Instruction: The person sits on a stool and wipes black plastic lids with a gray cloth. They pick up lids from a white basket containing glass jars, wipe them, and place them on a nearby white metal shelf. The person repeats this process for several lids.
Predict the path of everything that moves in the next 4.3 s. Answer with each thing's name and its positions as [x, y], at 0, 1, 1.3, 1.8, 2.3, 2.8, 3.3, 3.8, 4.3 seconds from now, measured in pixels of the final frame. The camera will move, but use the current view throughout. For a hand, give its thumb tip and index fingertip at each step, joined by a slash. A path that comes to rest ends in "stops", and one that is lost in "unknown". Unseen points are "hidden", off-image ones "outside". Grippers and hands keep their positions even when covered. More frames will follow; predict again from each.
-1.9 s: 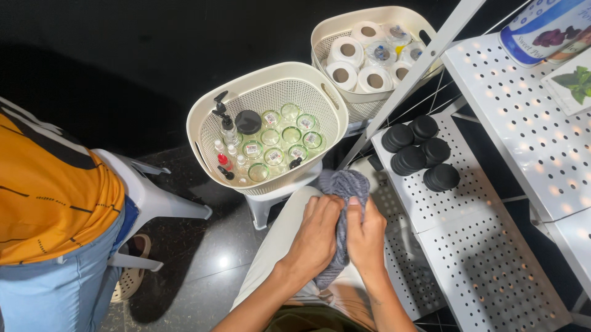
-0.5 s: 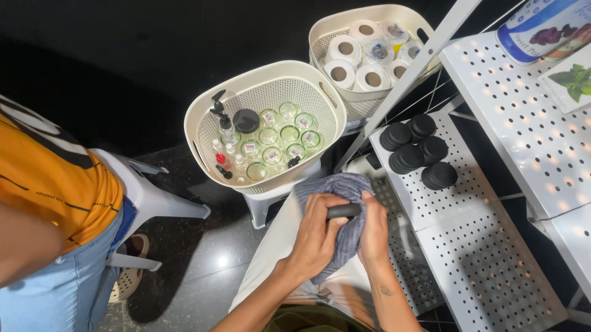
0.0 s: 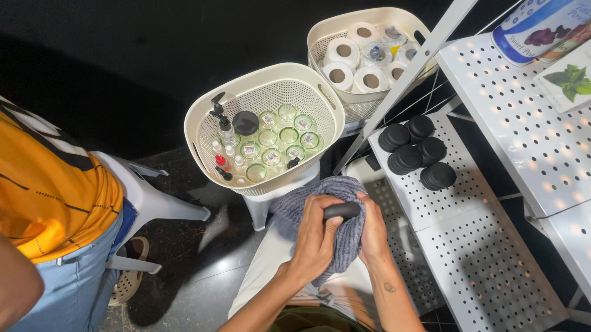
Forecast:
gray cloth: [338, 226] [340, 230] [343, 233] [346, 237] [350, 240] [353, 234] [353, 231] [356, 235] [349, 243]
round black plastic lid: [341, 211] [344, 213] [347, 210] [347, 210] [354, 217] [354, 216] stops
left hand: [337, 222]/[342, 210] [348, 225]/[350, 211] [348, 219]/[350, 208] [352, 220]/[351, 209] [356, 227]/[360, 218] [344, 228]/[358, 219] [351, 226]/[358, 219] [358, 224]/[361, 214] [359, 222]/[359, 208]
right hand: [365, 202]/[359, 198] [366, 199]/[358, 215] [371, 197]/[354, 198] [375, 201]/[369, 198] [375, 202]/[360, 212] [367, 204]/[363, 209] [375, 201]/[363, 215] [379, 198]/[370, 198] [373, 203]/[358, 203]

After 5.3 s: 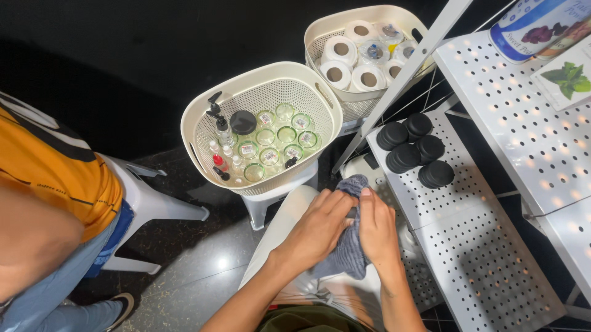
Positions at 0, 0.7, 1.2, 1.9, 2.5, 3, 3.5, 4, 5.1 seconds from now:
gray cloth: [349, 236] [349, 242] [347, 240] [355, 236] [343, 233] [327, 205] [334, 196] [333, 188] [318, 209]
round black plastic lid: hidden [352, 210] [350, 208] [355, 210] [331, 202] [308, 208] [309, 207] [314, 213] [302, 197]
left hand: [356, 225]/[357, 216] [360, 220]/[358, 208] [358, 218]/[357, 208] [355, 219]/[357, 206] [314, 190]/[329, 178] [304, 184]/[330, 170] [300, 186]/[329, 170] [309, 190]/[336, 175] [289, 184]/[318, 166]
right hand: [370, 196]/[354, 202] [371, 195]/[360, 193] [372, 193]/[363, 194] [376, 193]/[361, 195] [357, 202]/[351, 198] [323, 221]/[323, 208] [335, 212]/[333, 202] [331, 206]/[332, 196] [305, 237]/[305, 230]

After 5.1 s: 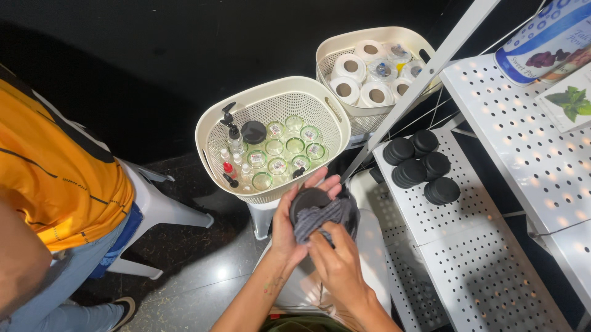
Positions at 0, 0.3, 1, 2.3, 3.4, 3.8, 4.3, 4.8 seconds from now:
gray cloth: [325, 218] [336, 197] [325, 216] [329, 185] [332, 206] [339, 189] [329, 190] [328, 191]
round black plastic lid: [309, 206] [315, 225] [309, 207] [309, 207] [309, 200] [313, 209] [307, 211] [305, 212]
left hand: [298, 191]/[326, 176] [315, 202]/[340, 187] [299, 190]/[328, 175] [302, 182]/[325, 169] [297, 184]/[331, 174] [305, 193]/[329, 186] [299, 197]/[321, 190] [297, 198]/[316, 194]
right hand: [311, 245]/[311, 237] [322, 218]/[326, 209] [321, 239]/[322, 236] [325, 204]/[326, 197] [331, 222]/[330, 217] [339, 203]/[340, 195] [328, 207]/[328, 202] [327, 204]/[325, 199]

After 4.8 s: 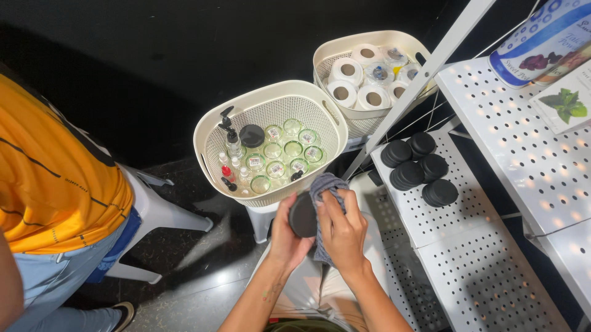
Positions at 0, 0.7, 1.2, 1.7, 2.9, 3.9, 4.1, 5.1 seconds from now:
gray cloth: [326, 194] [329, 227] [337, 237] [332, 238] [338, 245] [332, 208] [329, 227] [327, 222]
round black plastic lid: [304, 215] [311, 212] [325, 203] [323, 199] [325, 217] [324, 187] [317, 194] [310, 208]
left hand: [295, 201]/[314, 197] [313, 197]/[315, 190] [325, 205]/[317, 204] [320, 195]/[319, 209] [335, 207]/[323, 213] [308, 192]/[326, 181] [307, 192]/[316, 177] [300, 186]/[326, 176]
right hand: [325, 207]/[324, 202] [334, 204]/[335, 192] [349, 205]/[353, 184] [340, 209]/[346, 190] [344, 212]/[335, 205] [324, 225]/[326, 210] [338, 223]/[339, 213] [332, 210]/[332, 201]

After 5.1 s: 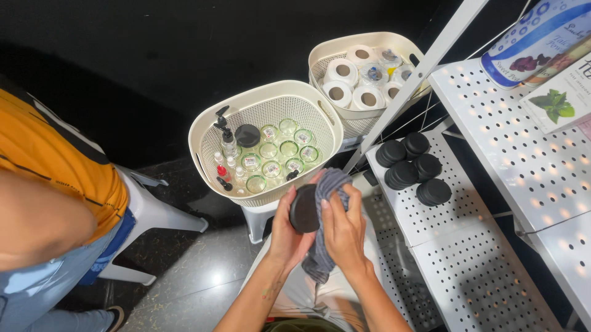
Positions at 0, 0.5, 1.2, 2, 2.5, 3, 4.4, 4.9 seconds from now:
gray cloth: [323, 221] [321, 222] [317, 274] [313, 260] stops
round black plastic lid: [306, 208] [302, 208] [302, 209] [417, 218] [439, 197] [441, 193] stops
left hand: [296, 186]/[322, 176] [293, 189]/[322, 176] [289, 192]/[304, 190] [418, 242]/[405, 209] [436, 211]/[426, 185] [437, 206]/[429, 183] [270, 152]/[262, 152] [264, 151]/[249, 153]
right hand: [328, 210]/[328, 201] [324, 209]/[326, 205] [326, 257]/[324, 257] [423, 229]/[433, 224] [447, 204]/[453, 204] [448, 199]/[451, 204] [263, 138]/[256, 127] [254, 140]/[254, 131]

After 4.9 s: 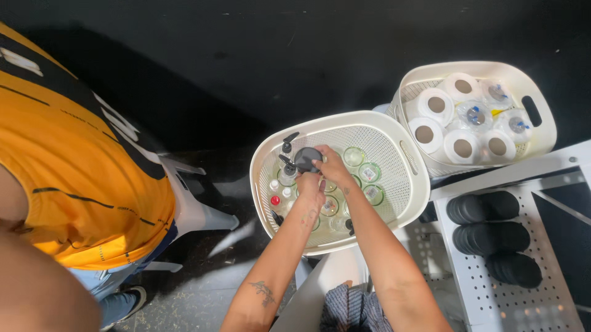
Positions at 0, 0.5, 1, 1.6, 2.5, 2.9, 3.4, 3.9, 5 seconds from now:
gray cloth: [355, 310] [355, 310] outside [398, 321] [382, 316] [375, 317] outside [366, 320] [373, 331]
round black plastic lid: [308, 160] [338, 176] [361, 281] [385, 322] [380, 307] [378, 301] [357, 317] [352, 330] hidden
left hand: [320, 176]/[301, 170] [339, 184]/[335, 180] [350, 267]/[367, 255] [389, 309]/[416, 298] [368, 303]/[393, 289] [371, 297]/[396, 285] [350, 296]/[374, 283] [354, 305]/[376, 296] [366, 302]/[382, 303]
right hand: [311, 161]/[311, 149] [350, 188]/[352, 169] [371, 319]/[392, 294] outside/[404, 322] [409, 307]/[409, 300] outside/[374, 328] [377, 317]/[383, 321] [363, 323]/[372, 328] [378, 330]/outside

